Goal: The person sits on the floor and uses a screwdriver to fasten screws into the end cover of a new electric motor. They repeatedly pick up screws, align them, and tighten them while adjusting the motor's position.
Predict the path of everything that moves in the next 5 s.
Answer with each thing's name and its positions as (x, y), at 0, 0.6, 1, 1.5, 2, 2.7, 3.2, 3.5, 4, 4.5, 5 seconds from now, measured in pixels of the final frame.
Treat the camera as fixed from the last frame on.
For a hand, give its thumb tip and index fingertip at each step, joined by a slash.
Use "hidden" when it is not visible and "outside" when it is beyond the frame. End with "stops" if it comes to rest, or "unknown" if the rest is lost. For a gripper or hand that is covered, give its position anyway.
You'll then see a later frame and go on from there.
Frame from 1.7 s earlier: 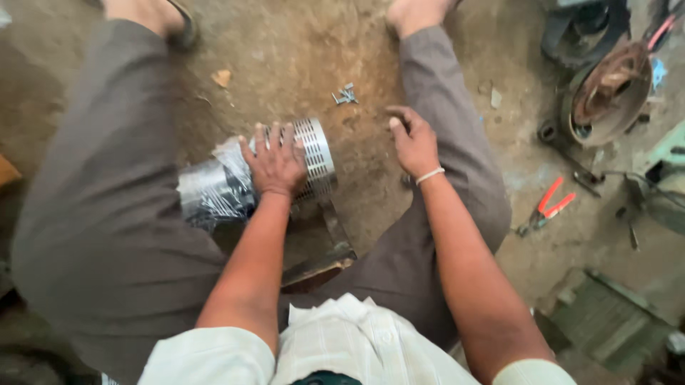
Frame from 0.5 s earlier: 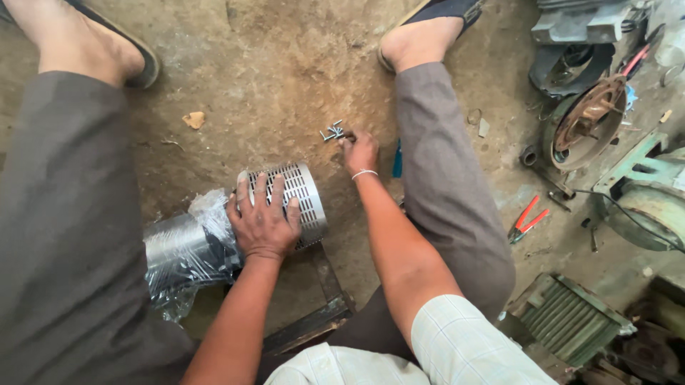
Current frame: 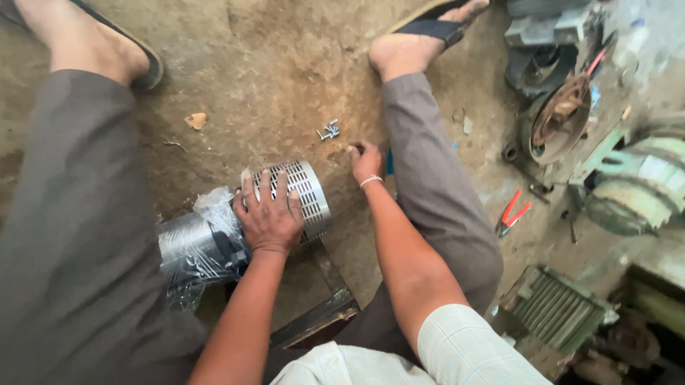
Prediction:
long screwdriver with teal handle: (390, 161) (390, 161) (390, 161) (385, 151) (367, 153) (396, 291) (408, 291) (409, 294) (413, 299) (394, 275) (395, 268)
small silver screw: (349, 149) (333, 144) (344, 181) hidden hidden (313, 215) (313, 207) (313, 216) (322, 235) (310, 208) (313, 215)
left hand: (295, 193)/(283, 172) (289, 189)/(282, 172) (338, 198)/(346, 177) (297, 185)/(297, 174) (264, 158)/(266, 148) (290, 204)/(298, 197) (298, 211)/(311, 199) (299, 211)/(312, 210) (310, 226)/(318, 215) (302, 205)/(302, 184) (306, 233)/(307, 190)
right hand: (348, 143)/(352, 140) (337, 147)/(336, 144) (352, 181)/(350, 174) (362, 163)/(381, 157) (348, 166)/(354, 165) (421, 330)/(427, 308) (435, 337)/(444, 315) (438, 340)/(448, 318) (443, 350)/(450, 327) (424, 320)/(425, 293) (425, 314)/(427, 288)

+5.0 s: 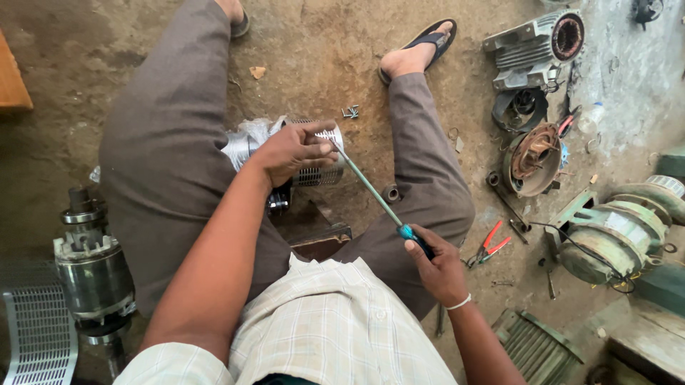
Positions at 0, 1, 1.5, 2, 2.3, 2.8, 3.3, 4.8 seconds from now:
long screwdriver with teal handle: (387, 209) (385, 216) (372, 226) (376, 227) (375, 226) (377, 226) (363, 226) (363, 227)
small silver screw: (333, 142) (334, 159) (323, 169) (333, 169) (331, 166) (336, 167) (320, 171) (324, 173)
left hand: (326, 149)/(331, 127) (300, 193)/(306, 129) (310, 188)/(308, 129) (312, 189)/(308, 128) (307, 194)/(307, 129) (304, 197)/(305, 131) (305, 194)/(305, 128) (304, 169)/(278, 128)
right hand: (407, 243)/(411, 227) (401, 241)/(408, 226) (386, 251)/(393, 237) (389, 255)/(396, 239) (388, 253)/(395, 238) (391, 255)/(398, 240) (377, 252)/(385, 237) (379, 259)/(383, 234)

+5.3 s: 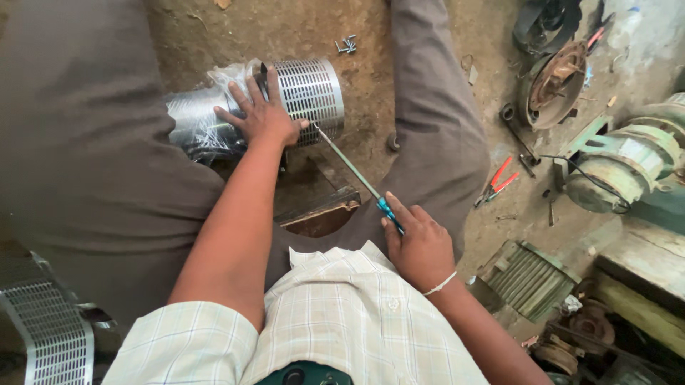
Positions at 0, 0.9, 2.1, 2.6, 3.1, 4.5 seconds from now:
steel motor with perforated end cover and plastic wrap: (242, 111) (243, 110) (241, 112) (241, 113) (241, 111) (223, 117)
long screwdriver with teal handle: (368, 186) (364, 184) (362, 181) (357, 175) (362, 166) (362, 154)
left hand: (308, 124)/(267, 67) (312, 130)/(287, 69) (317, 130)/(287, 69) (319, 130)/(288, 70) (318, 131)/(291, 72) (408, 171)/(394, 170)
right hand: (385, 222)/(388, 194) (381, 219)/(385, 191) (380, 221)/(380, 186) (383, 213)/(376, 175) (380, 187)/(386, 172) (403, 206)/(394, 175)

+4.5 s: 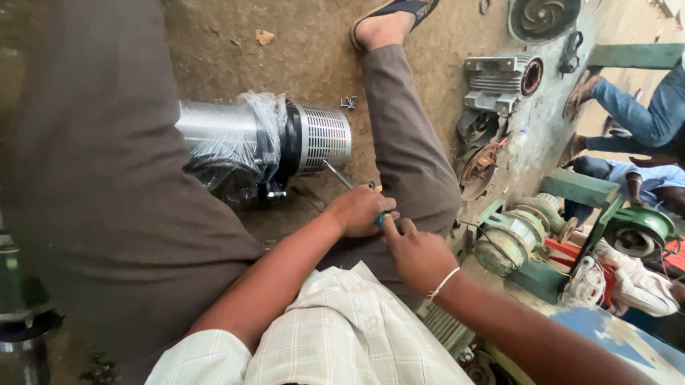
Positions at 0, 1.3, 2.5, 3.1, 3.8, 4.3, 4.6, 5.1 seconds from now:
right hand: (395, 244)/(390, 218) (389, 227)/(402, 213) (393, 239)/(404, 220) (400, 231)/(404, 213) (389, 217)/(398, 221) (395, 217)/(399, 221) (398, 233)/(396, 212) (392, 242)/(400, 226)

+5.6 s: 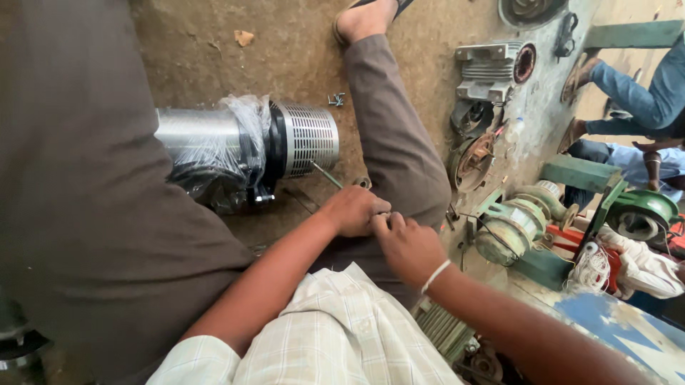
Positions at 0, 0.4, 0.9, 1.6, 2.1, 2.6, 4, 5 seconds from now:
left hand: (385, 221)/(376, 217) (378, 225)/(387, 211) (382, 221)/(385, 214) (381, 231)/(382, 215) (379, 229)/(380, 217) (376, 228)/(383, 219) (371, 222)/(374, 211) (359, 214)/(371, 189)
right hand: (378, 239)/(386, 223) (382, 221)/(398, 210) (382, 219)/(395, 216) (380, 229)/(390, 220) (382, 232)/(388, 220) (378, 236)/(383, 222) (375, 232)/(384, 213) (371, 227)/(383, 213)

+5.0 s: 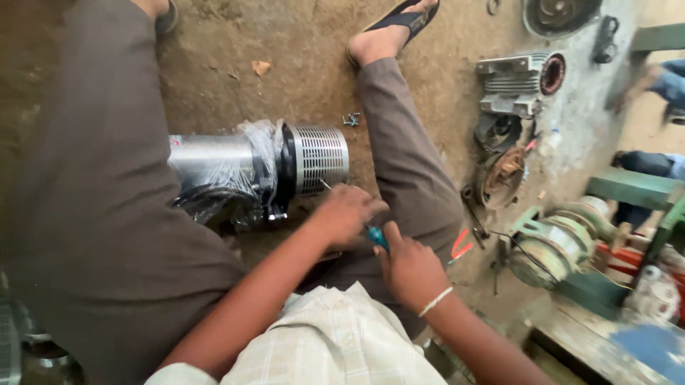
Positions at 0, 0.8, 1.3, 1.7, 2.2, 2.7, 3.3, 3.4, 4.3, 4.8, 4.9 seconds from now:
steel motor with perforated end cover and plastic wrap: (248, 165) (219, 184) (224, 179) (225, 180) (223, 189) (220, 194) (227, 188) (231, 185) (267, 183) stops
long screwdriver with teal handle: (361, 220) (362, 229) (359, 247) (457, 224) (354, 166) (351, 149) (356, 155) (366, 150) (504, 207) (586, 277) (590, 280)
small silver screw: hidden hidden hidden hidden hidden hidden (345, 124) (358, 115) (331, 177) (382, 245) (386, 249)
left hand: (369, 234)/(381, 209) (301, 138)/(285, 137) (303, 133)/(292, 135) (304, 136)/(290, 135) (303, 145)/(290, 135) (301, 152)/(293, 141) (294, 142)/(287, 129) (284, 127)/(277, 115) (330, 186)/(338, 173) (377, 259)/(380, 242) (379, 262)/(384, 245)
right hand: (378, 248)/(390, 234) (373, 275)/(382, 257) (379, 300)/(369, 284) (481, 240)/(493, 235) (349, 130)/(353, 130) (343, 129)/(350, 134) (347, 128)/(346, 120) (358, 124)/(360, 111) (573, 190)/(604, 157) outside outside

